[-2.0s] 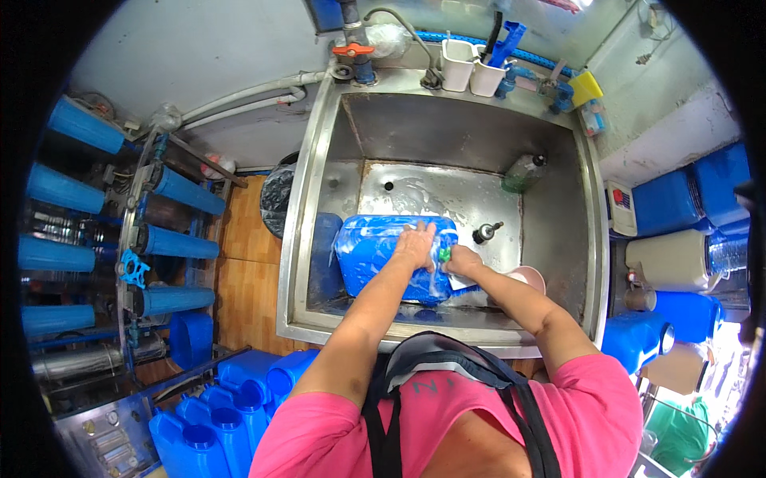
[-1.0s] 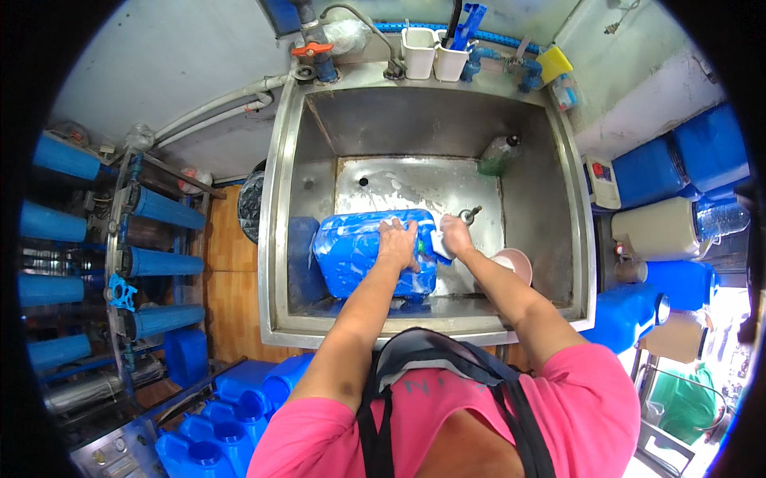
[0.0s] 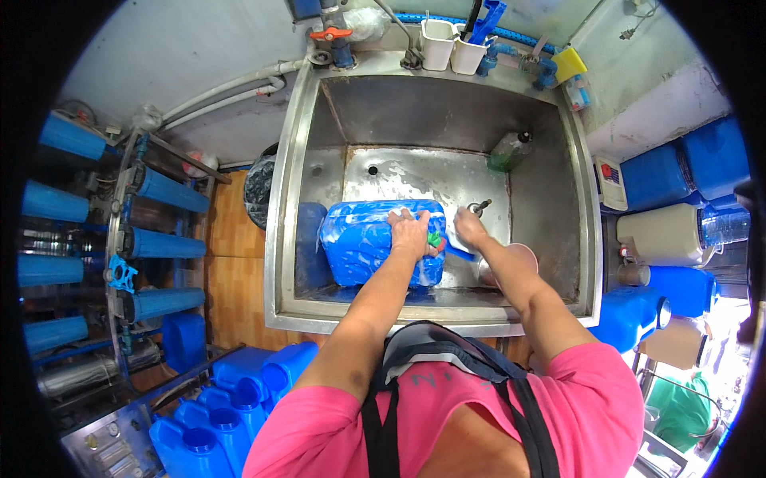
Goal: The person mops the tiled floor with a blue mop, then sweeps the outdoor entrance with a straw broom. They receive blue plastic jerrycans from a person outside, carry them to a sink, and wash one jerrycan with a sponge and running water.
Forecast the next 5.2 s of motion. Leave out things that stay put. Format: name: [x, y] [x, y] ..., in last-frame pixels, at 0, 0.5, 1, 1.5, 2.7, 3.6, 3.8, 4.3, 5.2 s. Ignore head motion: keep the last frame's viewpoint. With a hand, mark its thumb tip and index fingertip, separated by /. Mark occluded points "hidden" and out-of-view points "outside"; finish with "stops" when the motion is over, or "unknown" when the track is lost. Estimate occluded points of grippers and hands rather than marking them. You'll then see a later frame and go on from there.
blue plastic jerrycan: [383, 243] [381, 244] [382, 243] [384, 238] [385, 244] [411, 205] [422, 206] [400, 210] [405, 229]
blue and white scrub brush: [458, 243] [443, 238] [441, 223] [439, 227] [506, 223] [482, 238] stops
round blue jerrycan lid: hidden hidden hidden hidden hidden hidden hidden [436, 159] [438, 191]
left hand: [434, 256]/[421, 215] [411, 256]/[419, 215] [410, 253]/[419, 214] [412, 235]/[411, 201] [386, 165]/[383, 168] [424, 210]/[417, 207] [438, 213]/[431, 213] [418, 220]/[410, 215] [413, 237]/[406, 224]
right hand: [457, 216]/[457, 216] [442, 237]/[444, 229] [447, 213]/[451, 212] [440, 222]/[443, 216] [511, 232]/[512, 228] [418, 164]/[422, 153] [445, 138]/[462, 127] [424, 179]/[444, 144] [437, 218]/[430, 174]

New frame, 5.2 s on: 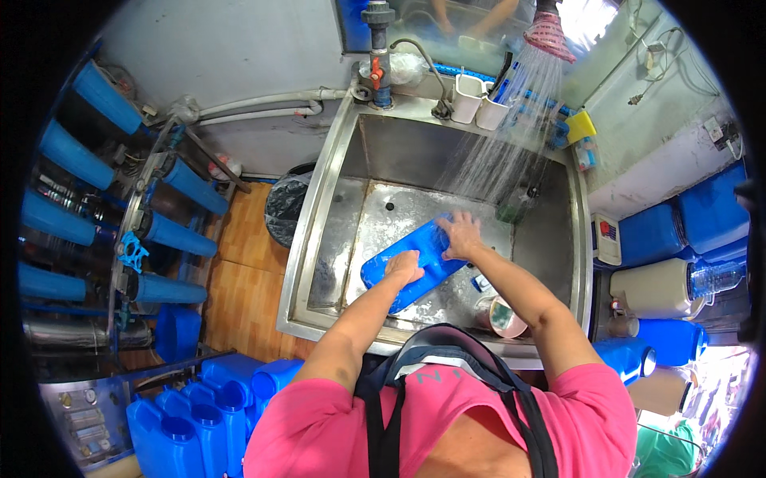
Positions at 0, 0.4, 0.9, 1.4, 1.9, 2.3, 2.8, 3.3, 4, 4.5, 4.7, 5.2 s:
blue plastic jerrycan: [414, 264] [427, 255] [442, 256] [442, 256] [442, 256] [442, 256] [442, 256] [441, 244] [448, 225] [454, 217] [462, 211] [471, 263]
round blue jerrycan lid: [449, 233] [449, 200] [444, 206] [467, 201] [472, 190] [458, 169] [455, 190] [480, 170] [534, 144] [533, 136] stops
left hand: [420, 272]/[414, 260] [436, 243]/[420, 234] [434, 199]/[438, 192] [464, 179]/[468, 169] [466, 150]/[469, 150] [441, 156]/[474, 163] [432, 178]/[451, 183] [431, 256]/[426, 256] [425, 199]/[428, 200] [418, 190]/[434, 190] [402, 192]/[420, 190] [427, 214]/[430, 219]
right hand: [444, 258]/[443, 217] [468, 186]/[450, 175] [445, 228]/[448, 220] [462, 181]/[450, 179] [479, 170]/[471, 170] [458, 185]/[461, 182] [476, 210]/[465, 199] [492, 187]/[480, 167] [526, 162]/[530, 153] [464, 174]/[474, 164] [463, 199]/[473, 185] [437, 198]/[435, 186]

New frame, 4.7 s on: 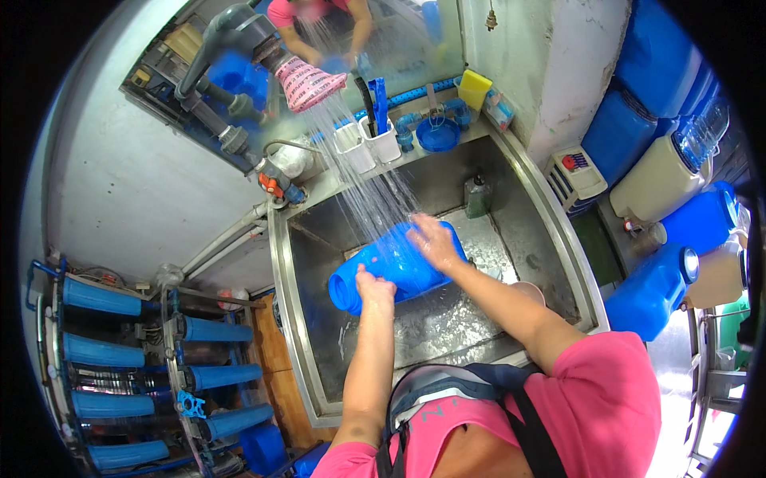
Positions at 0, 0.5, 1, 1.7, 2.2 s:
blue plastic jerrycan: [399, 265] [426, 310] [409, 301] [400, 299] [379, 294]
left hand: [359, 263]/[374, 250] [390, 270]/[397, 270] [404, 310]/[402, 303] [357, 296]/[371, 295] [323, 307]/[348, 281]
right hand: [411, 238]/[414, 217] [378, 260]/[374, 249] [393, 231]/[394, 227] [417, 292]/[405, 249] [429, 274]/[409, 239]

